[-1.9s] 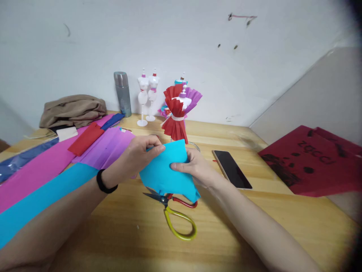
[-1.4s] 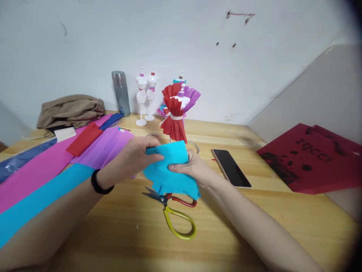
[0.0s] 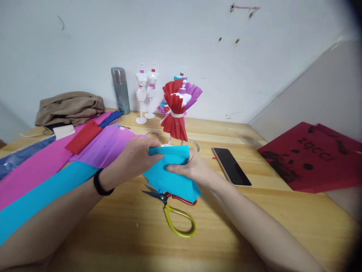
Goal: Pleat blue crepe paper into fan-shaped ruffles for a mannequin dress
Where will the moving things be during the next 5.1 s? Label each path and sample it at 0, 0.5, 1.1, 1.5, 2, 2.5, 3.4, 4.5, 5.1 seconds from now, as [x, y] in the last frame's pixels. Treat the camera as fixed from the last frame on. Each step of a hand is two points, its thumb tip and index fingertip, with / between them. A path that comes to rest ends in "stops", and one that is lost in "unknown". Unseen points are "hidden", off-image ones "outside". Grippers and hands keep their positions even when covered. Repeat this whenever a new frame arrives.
right hand: [166, 168]/[162, 158] [166, 167]/[166, 162] [167, 173]/[165, 167] [166, 174]/[165, 171] [166, 173]/[163, 163] [165, 173]/[162, 164] [165, 169]/[163, 164] [165, 168]/[167, 168] [166, 163]/[167, 162]

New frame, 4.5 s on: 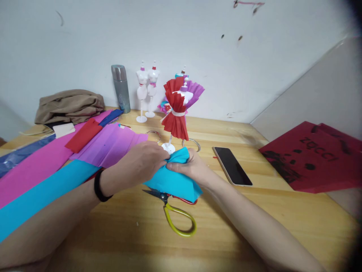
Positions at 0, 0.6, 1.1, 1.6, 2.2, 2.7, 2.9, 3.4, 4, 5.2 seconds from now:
left hand: [166, 159]/[164, 165] [165, 161]/[164, 162] [164, 159]/[162, 163] [165, 160]/[166, 165] [162, 149]/[157, 157] unknown
right hand: [166, 167]/[168, 167] [167, 162]/[168, 161] [166, 163]/[164, 161] [167, 162]/[176, 168] [167, 166]/[166, 163] [166, 168]/[165, 164] [166, 168]/[168, 166] [164, 169]/[166, 166] [163, 169]/[163, 165] [164, 166]/[161, 161]

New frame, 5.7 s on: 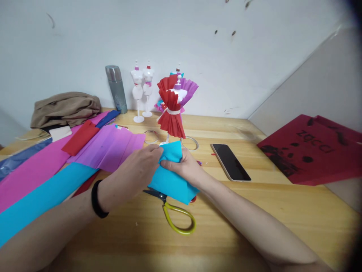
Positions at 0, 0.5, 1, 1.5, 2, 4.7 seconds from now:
small blue crepe paper piece: [169, 174] [167, 175] [165, 166] [171, 160] [170, 167] [165, 175]
left hand: [154, 161]/[161, 164] [156, 163]/[161, 156] [154, 138]/[153, 136] [159, 152]/[152, 150] [157, 148]/[153, 146] [165, 161]/[167, 153]
right hand: [160, 163]/[162, 164] [161, 167]/[159, 162] [166, 159]/[162, 148] [174, 150]/[171, 147] [178, 150]/[178, 152] [168, 160]/[171, 163]

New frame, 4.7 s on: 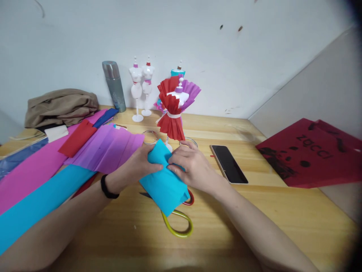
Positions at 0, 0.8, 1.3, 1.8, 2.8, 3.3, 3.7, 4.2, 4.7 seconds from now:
small blue crepe paper piece: [163, 180] [162, 181] [163, 180] [163, 184] [166, 182] [170, 182] [171, 182] [169, 184] [167, 185]
left hand: [164, 166]/[166, 157] [164, 167]/[165, 159] [163, 165]/[167, 140] [164, 160]/[166, 154] [164, 163]/[167, 166] [162, 166]/[170, 166] [164, 166]/[170, 166] [167, 166]/[171, 167] [166, 166]/[169, 169]
right hand: [167, 165]/[170, 167] [171, 163]/[166, 167] [171, 160]/[170, 166] [171, 158]/[168, 167] [174, 162]/[176, 165] [173, 161]/[179, 163] [172, 158]/[179, 161] [172, 165]/[174, 164] [173, 166]/[172, 166]

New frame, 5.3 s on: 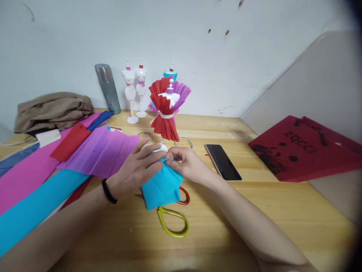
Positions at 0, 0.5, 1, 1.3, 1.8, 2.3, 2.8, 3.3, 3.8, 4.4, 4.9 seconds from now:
left hand: [160, 167]/[161, 169] [160, 171]/[163, 172] [162, 172]/[162, 174] [161, 166]/[164, 159] [161, 167]/[164, 165] [164, 164]/[160, 162] [164, 166]/[162, 157] [162, 167]/[161, 152] [162, 167]/[161, 150] [163, 168]/[162, 150] [160, 171]/[163, 148]

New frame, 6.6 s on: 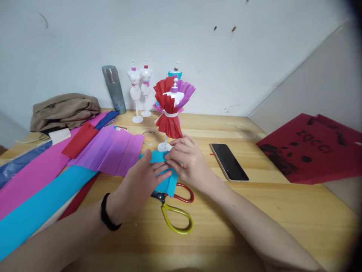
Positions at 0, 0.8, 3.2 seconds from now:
left hand: [154, 149]/[170, 157] [160, 159]/[164, 159] [159, 155]/[167, 155]

